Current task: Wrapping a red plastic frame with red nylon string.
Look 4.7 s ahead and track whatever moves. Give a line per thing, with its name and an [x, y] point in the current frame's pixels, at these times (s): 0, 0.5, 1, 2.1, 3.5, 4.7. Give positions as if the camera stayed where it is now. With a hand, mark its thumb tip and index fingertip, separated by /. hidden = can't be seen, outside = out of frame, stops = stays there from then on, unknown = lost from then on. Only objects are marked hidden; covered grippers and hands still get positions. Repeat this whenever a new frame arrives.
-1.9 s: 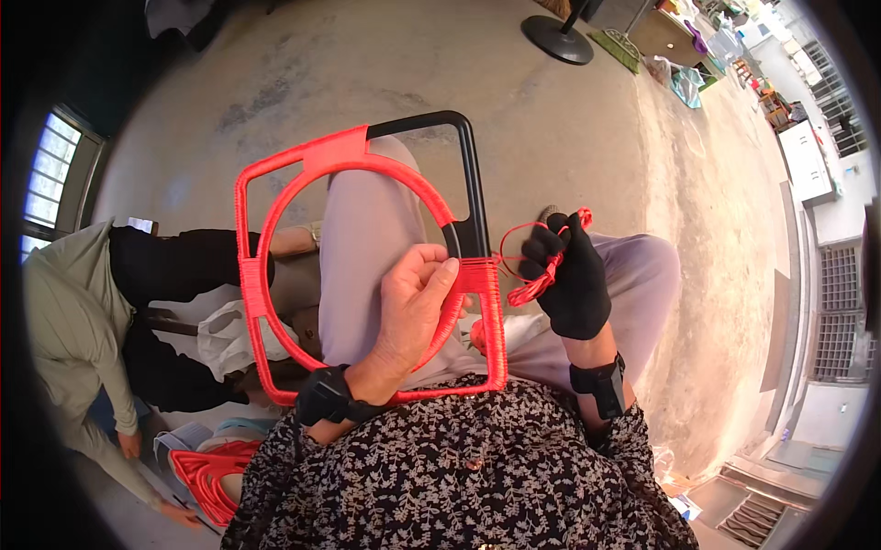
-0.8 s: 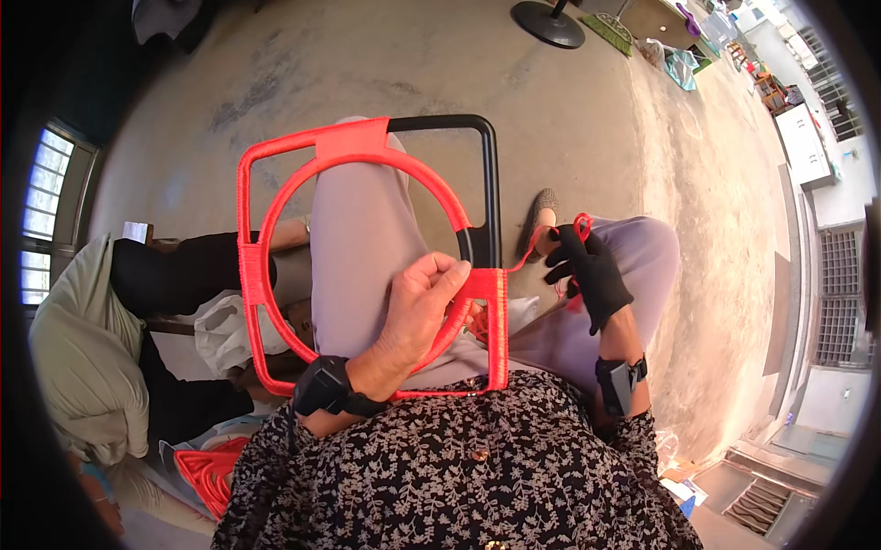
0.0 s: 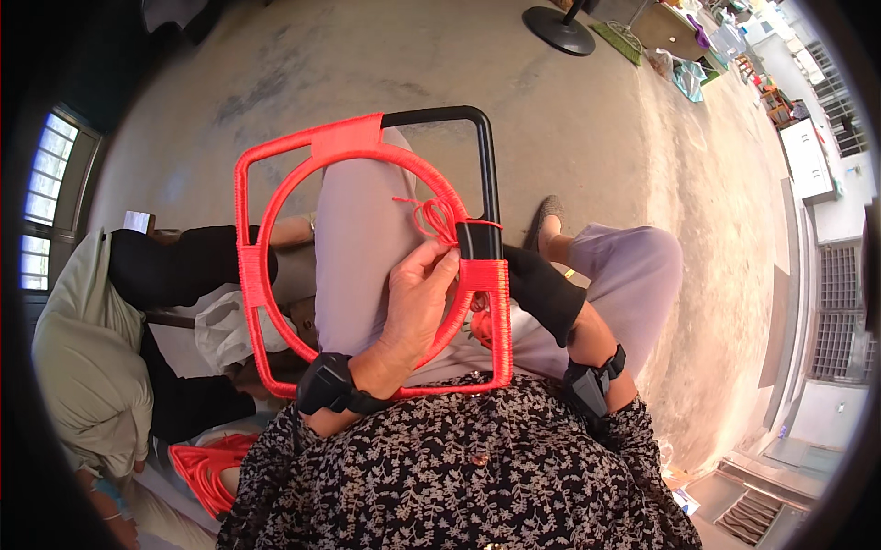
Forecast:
red nylon string bundle: [443, 228] [606, 261] [546, 275] hidden [591, 256] [532, 223]
left hand: [458, 251]/[469, 249] [457, 253]/[465, 236] [467, 255]/[466, 251] [462, 255]/[470, 257] [457, 242]/[458, 247] [425, 228]/[459, 229]
right hand: [489, 264]/[482, 259] [636, 247]/[635, 228] [516, 262]/[509, 271] [507, 313]/[495, 287] [597, 222]/[577, 208] [513, 220]/[519, 176]

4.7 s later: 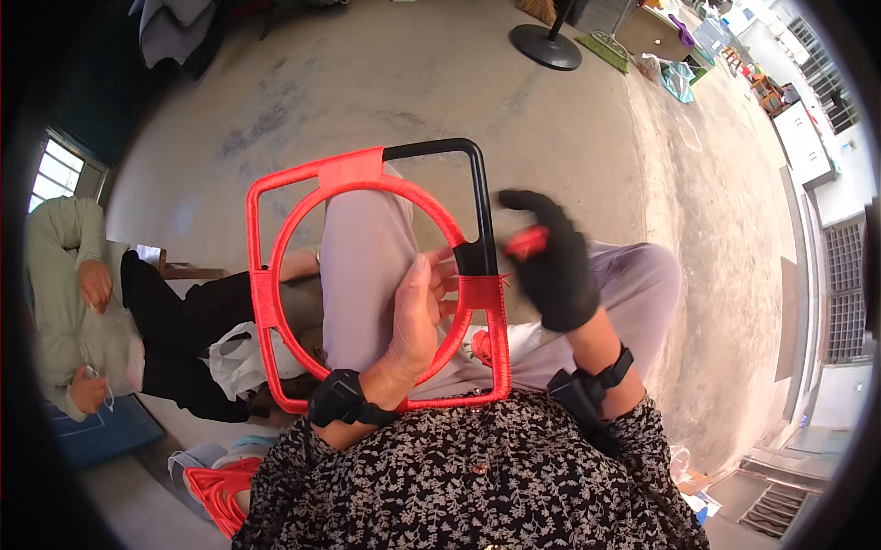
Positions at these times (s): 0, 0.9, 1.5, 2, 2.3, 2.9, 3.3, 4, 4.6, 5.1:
red nylon string bundle: [527, 243] [472, 257] [614, 297] [531, 325] [609, 265] [683, 257] [640, 259] [513, 266] [534, 284] [539, 274]
left hand: [427, 254]/[460, 253] [460, 273]/[469, 271] [464, 271]/[468, 252] [463, 275]/[462, 271] [462, 268]/[467, 277] [438, 267]/[442, 276] [457, 284]/[464, 277] [453, 276]/[442, 255] [461, 270]/[465, 270] [461, 269]/[468, 276]
right hand: [509, 242]/[512, 200] [492, 284]/[483, 278] [648, 247]/[629, 236] [503, 335]/[519, 333] [648, 239]/[626, 236] [695, 243]/[685, 228] [475, 314]/[466, 296] [536, 272]/[534, 262] [531, 261]/[512, 272] [545, 239]/[537, 263]

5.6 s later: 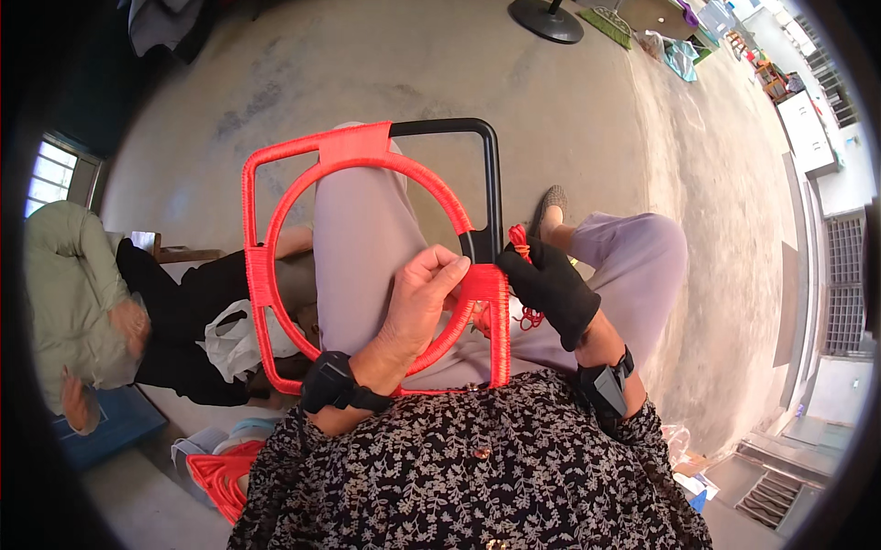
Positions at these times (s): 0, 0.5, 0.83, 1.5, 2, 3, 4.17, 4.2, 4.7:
red and black plastic frame: [373, 256] [385, 224] [406, 169] [422, 182] [415, 200] [347, 223] hidden hidden [102, 239]
red nylon string bundle: [523, 272] [561, 260] [554, 187] [545, 227] [542, 262] hidden [564, 230] [567, 230] [592, 200]
left hand: [460, 258]/[463, 273] [430, 221]/[438, 229] [384, 99]/[450, 113] [447, 118]/[486, 147] [458, 163]/[489, 197] [469, 222]/[481, 223] unknown
right hand: [501, 258]/[502, 270] [575, 205]/[549, 209] [561, 205]/[534, 209] [576, 183]/[547, 175] [542, 192]/[522, 203] [521, 230]/[515, 238] [584, 214]/[580, 211] [587, 215]/[582, 212] [611, 201]/[611, 204]

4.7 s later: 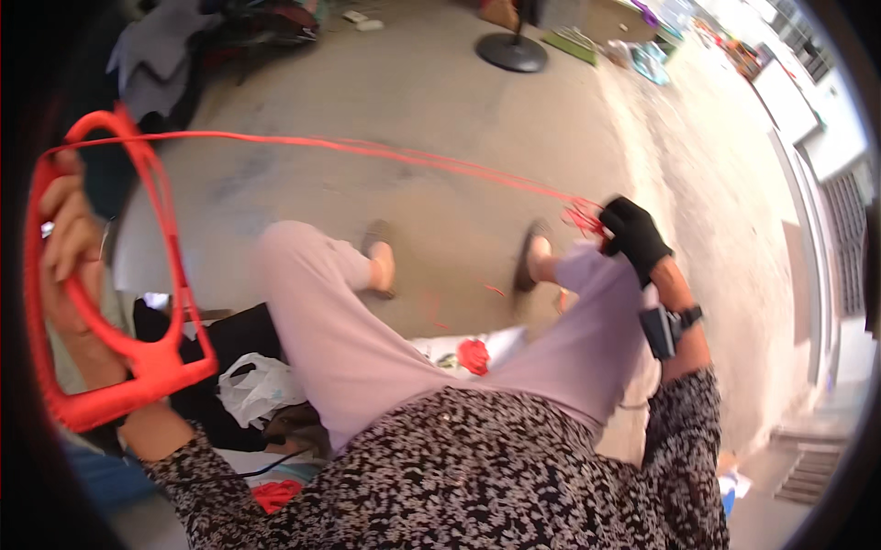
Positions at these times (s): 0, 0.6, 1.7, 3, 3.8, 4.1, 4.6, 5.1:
red and black plastic frame: [117, 261] [342, 300] [333, 307] [352, 293] [337, 296] stops
red nylon string bundle: [584, 220] [615, 248] [467, 185] [443, 259] [713, 233] [551, 250] [525, 262] [538, 229]
right hand: [602, 218]/[603, 220] [644, 256]/[645, 257] [492, 175]/[491, 163] [458, 279]/[452, 276] [720, 198]/[708, 204] [543, 209]/[515, 218] [520, 221]/[497, 262] [537, 238]/[541, 238]

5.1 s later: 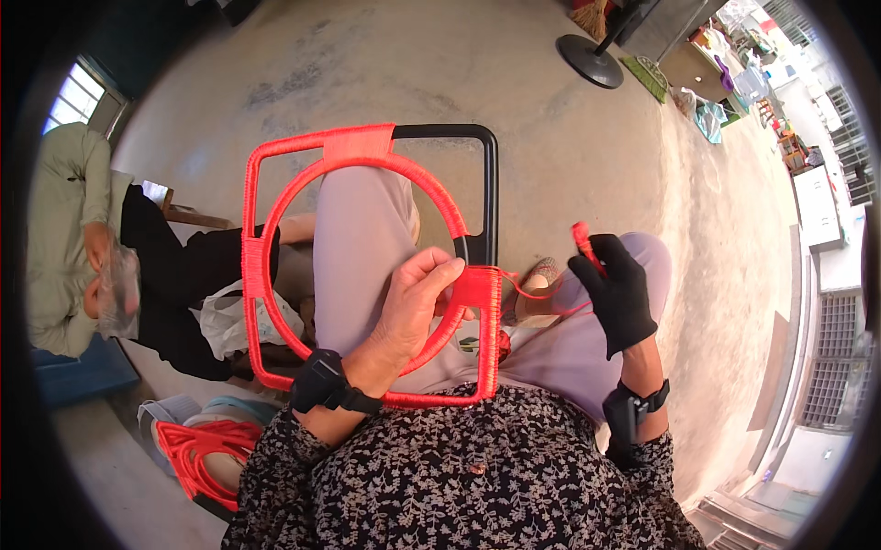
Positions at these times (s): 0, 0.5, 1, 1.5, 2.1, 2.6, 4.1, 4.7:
red nylon string bundle: [585, 250] [513, 262] [491, 250] [666, 279] [553, 277] [535, 271] [462, 215] [684, 288]
left hand: [457, 261]/[462, 271] [456, 268]/[464, 263] [441, 259]/[438, 246] [444, 258]/[445, 252] [441, 250]/[452, 252] [457, 257]/[462, 267] [456, 263]/[465, 256] [458, 259]/[466, 244]
right hand: [584, 259]/[583, 258] [480, 284]/[478, 257] [511, 263]/[507, 235] [684, 244]/[675, 245] [561, 242]/[543, 260] [526, 246]/[528, 260] [488, 272]/[480, 266] [725, 265]/[712, 252]

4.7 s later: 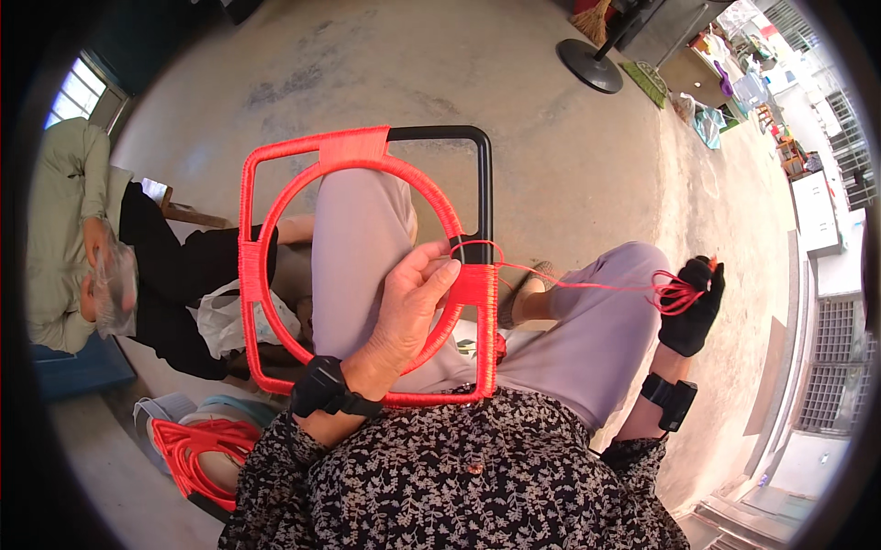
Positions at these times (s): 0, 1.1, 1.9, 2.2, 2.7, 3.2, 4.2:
red nylon string bundle: [680, 291] [571, 278] [500, 258] [625, 244] [527, 293] [532, 278] [449, 214]
left hand: [455, 262]/[463, 247] [453, 260]/[458, 267] [446, 264]/[443, 248] [447, 258]/[447, 249] [449, 253]/[455, 253] [461, 259]/[466, 269] [460, 261]/[469, 252]
right hand: [721, 268]/[708, 256] [560, 291]/[557, 276] [493, 267]/[486, 241] [629, 242]/[624, 235] [515, 274]/[499, 292] [536, 266]/[542, 271] [489, 271]/[478, 270]

